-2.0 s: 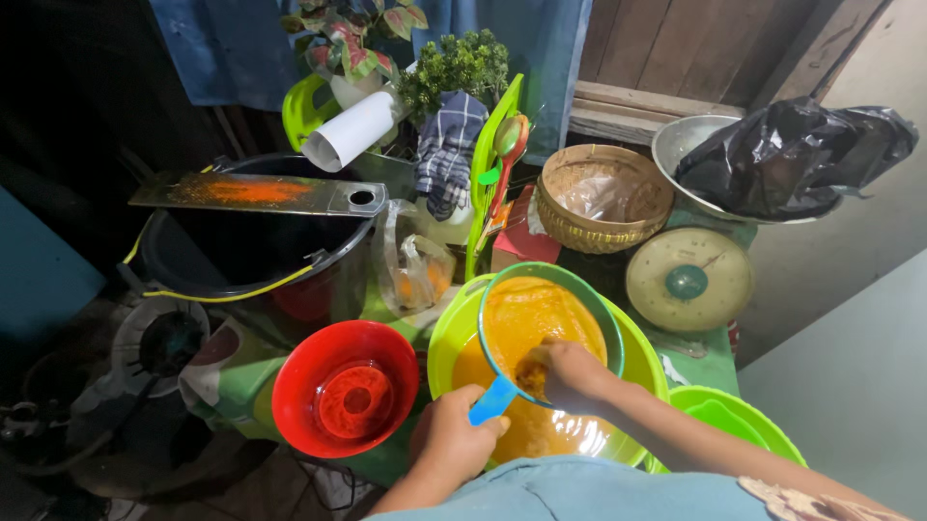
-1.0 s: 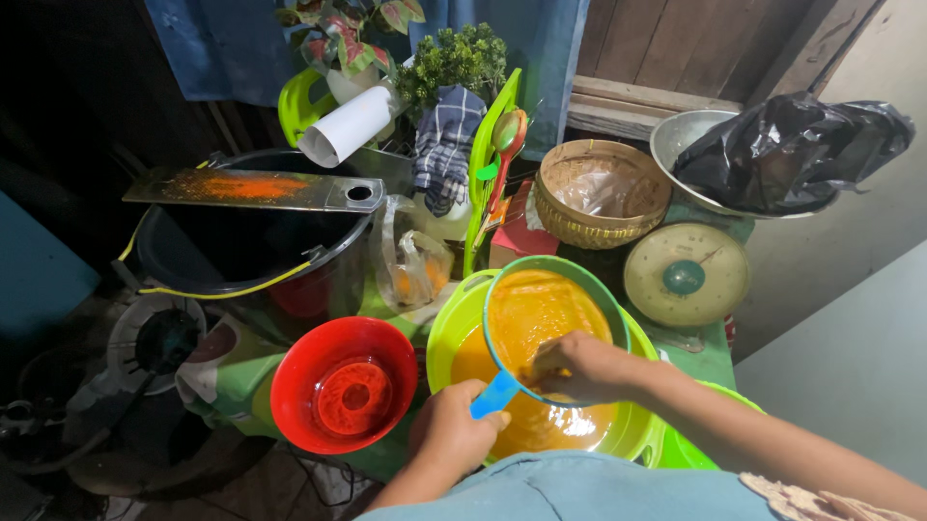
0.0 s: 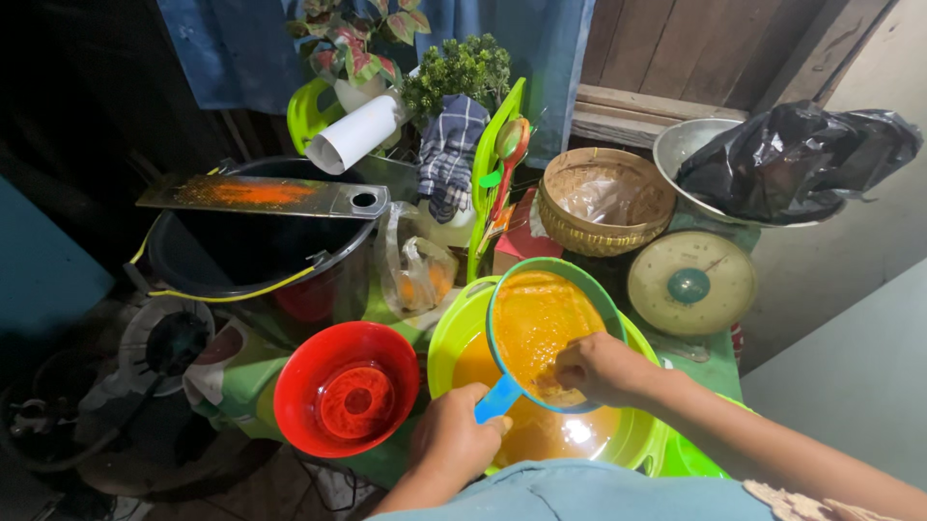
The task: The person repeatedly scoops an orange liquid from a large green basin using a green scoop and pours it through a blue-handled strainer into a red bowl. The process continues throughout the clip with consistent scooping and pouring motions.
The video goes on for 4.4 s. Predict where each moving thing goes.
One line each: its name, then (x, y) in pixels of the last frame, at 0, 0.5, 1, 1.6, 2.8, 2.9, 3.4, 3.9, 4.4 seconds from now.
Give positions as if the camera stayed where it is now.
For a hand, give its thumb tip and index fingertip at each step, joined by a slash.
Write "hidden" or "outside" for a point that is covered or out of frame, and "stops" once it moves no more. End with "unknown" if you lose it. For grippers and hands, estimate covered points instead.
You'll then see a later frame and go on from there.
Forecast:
blue-handled green strainer: (555, 333) (548, 333) (548, 330) (554, 335) (530, 348) (519, 345) (481, 349) (459, 329) (475, 342)
clump of orange pulp: (558, 375) (535, 369) (543, 369) (542, 375) (555, 343) (548, 337) (445, 213) hidden hidden
left hand: (508, 423)/(494, 412) (505, 420)/(491, 417) (506, 418)/(493, 411) (509, 423)/(493, 419) (487, 427)/(470, 429) (475, 425)/(462, 429) (418, 414)/(409, 413) (386, 400)/(384, 392) (403, 402)/(401, 394)
right hand: (563, 382)/(563, 379) (538, 385)/(528, 379) (544, 376)/(542, 366) (537, 386)/(533, 376) (554, 342)/(544, 331) (547, 339)/(538, 325) (442, 210)/(436, 204) (430, 233)/(434, 222) (459, 223)/(454, 213)

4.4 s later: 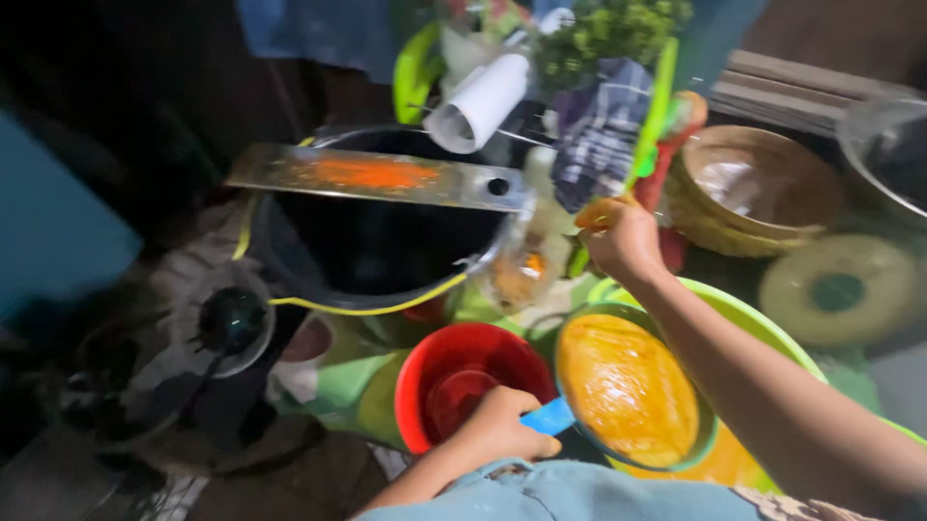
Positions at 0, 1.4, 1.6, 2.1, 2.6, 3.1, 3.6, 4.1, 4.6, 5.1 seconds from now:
blue-handled green strainer: (634, 386) (712, 357) (724, 367) (702, 355) (643, 325) (487, 407) (456, 401) (455, 406) (446, 398) (446, 398)
green plastic scoop: hidden (894, 514) (893, 513) outside (802, 383) (599, 343) (500, 392) (484, 394) (474, 397) (474, 397)
left hand: (554, 450)/(542, 437) (652, 456)/(637, 448) (659, 468)/(645, 462) (648, 458)/(630, 455) (602, 443)/(586, 445) (470, 515)/(462, 520) (438, 488)/(426, 491) (434, 497)/(407, 494) (419, 447)/(398, 477) (404, 418)/(406, 405)
right hand: (591, 237)/(584, 225) outside outside outside (838, 390)/(819, 387) (638, 345)/(617, 340) (523, 382)/(538, 371) (526, 388)/(533, 369) (585, 409)/(589, 391) (694, 447)/(692, 440)

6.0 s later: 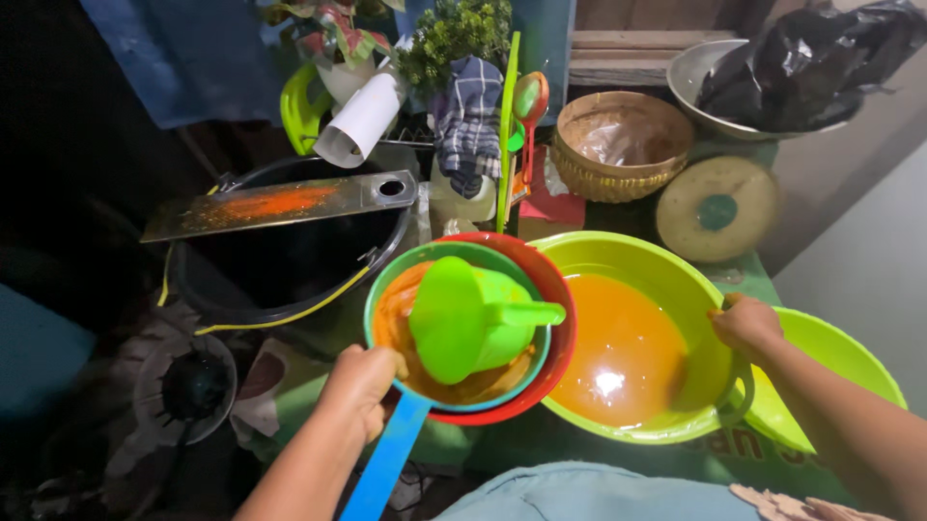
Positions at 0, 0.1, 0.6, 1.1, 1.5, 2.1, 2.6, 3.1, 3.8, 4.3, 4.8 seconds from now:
blue-handled green strainer: (456, 329) (470, 313) (532, 289) (587, 273) (628, 274) (667, 300) (666, 320) (650, 339) (659, 342) stops
green plastic scoop: (469, 318) (483, 303) (537, 283) (591, 267) (629, 268) (667, 292) (664, 317) (640, 334) (655, 338) (652, 351) (713, 290)
red bowl: (490, 330) (504, 313) (569, 287) (629, 272) (674, 276) (709, 301) (693, 318) (676, 336) (670, 344) stops
large lime-green basin: (626, 339) (623, 341) (591, 357) (531, 370) (491, 366) (474, 371) stops
small lime-green bowl: (818, 379) (818, 379) (818, 379) (818, 379) (818, 379) (818, 379) (822, 391) (816, 398) (826, 392) stops
left hand: (405, 366)/(404, 361) (421, 352)/(420, 348) (480, 329)/(469, 314) (525, 303)/(518, 289) (565, 304)/(571, 283) (610, 314)/(610, 293) (626, 342)/(592, 343) (624, 375)/(595, 367) (658, 390)/(663, 407) (635, 398)/(625, 409) (639, 372)/(633, 374)
right hand: (706, 314)/(723, 305) (706, 309)/(715, 304) (675, 307)/(682, 298) (625, 336)/(631, 331) (592, 372)/(592, 351) (669, 415)/(651, 447) (851, 465)/(837, 469) (888, 464)/(874, 466) (800, 378)/(812, 372) (688, 347)/(695, 304) (718, 331)/(707, 343)

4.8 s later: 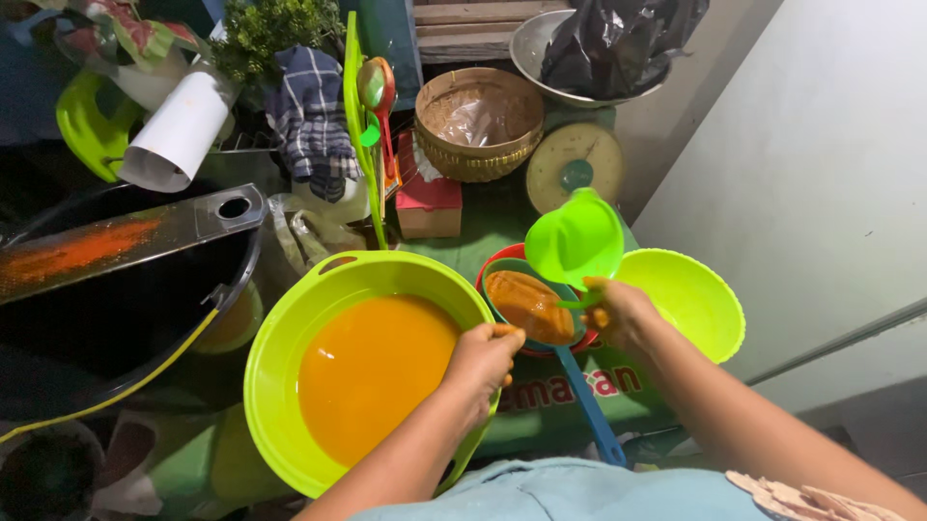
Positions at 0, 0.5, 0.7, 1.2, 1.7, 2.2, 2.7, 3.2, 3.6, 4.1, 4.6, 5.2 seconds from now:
blue-handled green strainer: (530, 305) (530, 305) (530, 305) (535, 306) (554, 283) (558, 261) (560, 265) (554, 269) (545, 270) (541, 273) (542, 274) (550, 277)
green plastic scoop: (574, 242) (482, 247) (444, 245) (439, 268) (388, 293) (357, 350) (362, 368) (389, 355) (414, 274) (450, 231) (478, 226) (505, 232)
left hand: (523, 335)/(519, 336) (490, 291)/(487, 307) (459, 291)/(456, 303) (434, 314)/(437, 322) (386, 337)/(395, 342) (375, 379)/(355, 387) (388, 404)/(374, 408) (377, 372)/(369, 389) (392, 298)/(390, 321) (453, 253)/(436, 259) (496, 253)/(477, 254) (525, 263)/(512, 260)
right hand: (583, 278)/(576, 290) (491, 298)/(480, 300) (467, 307)/(467, 310) (571, 394)/(587, 347) (593, 353)/(606, 358) (595, 342)/(604, 343) (595, 336)/(604, 338) (595, 337)/(598, 338) (591, 334)/(594, 340) (585, 336)/(589, 342) (584, 339)/(587, 343) (590, 341)/(594, 349)

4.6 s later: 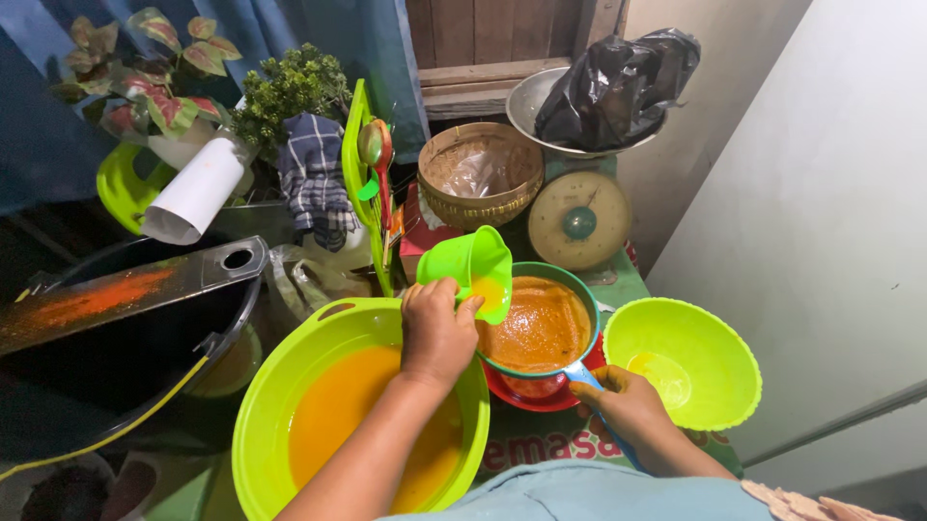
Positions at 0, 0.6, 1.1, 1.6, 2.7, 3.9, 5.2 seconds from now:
green plastic scoop: (466, 274) (494, 279) (520, 274) (464, 268) (370, 393) (479, 286) (490, 283)
left hand: (478, 301)/(459, 302) (507, 312)/(494, 308) (517, 329)/(517, 319) (467, 302)/(451, 302) (371, 409)/(350, 415) (488, 317)/(469, 317) (502, 316)/(480, 314)

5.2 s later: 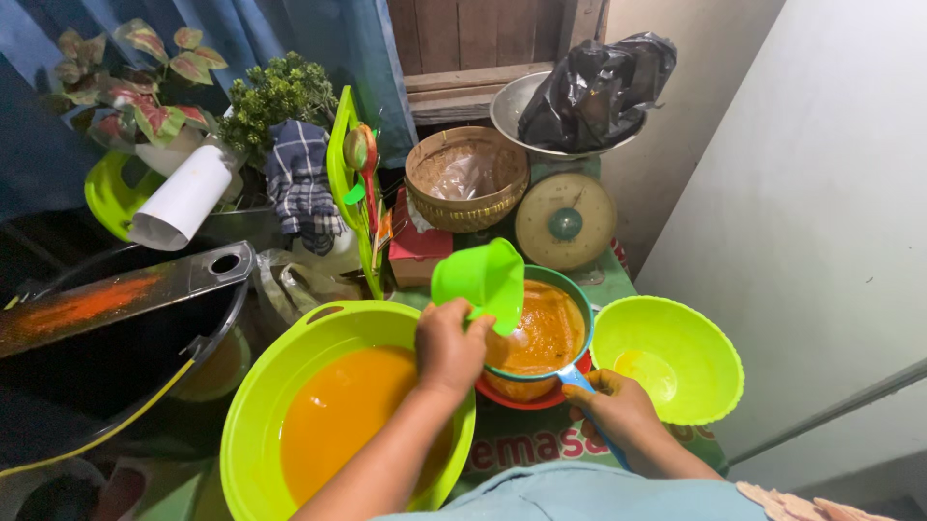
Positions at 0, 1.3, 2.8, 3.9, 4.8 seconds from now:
green plastic scoop: (479, 285) (371, 401) (475, 288) (487, 287) (495, 287)
left hand: (492, 318)/(470, 316) (361, 417)/(349, 434) (481, 313)/(458, 310) (496, 317)/(478, 314) (504, 320)/(490, 316)

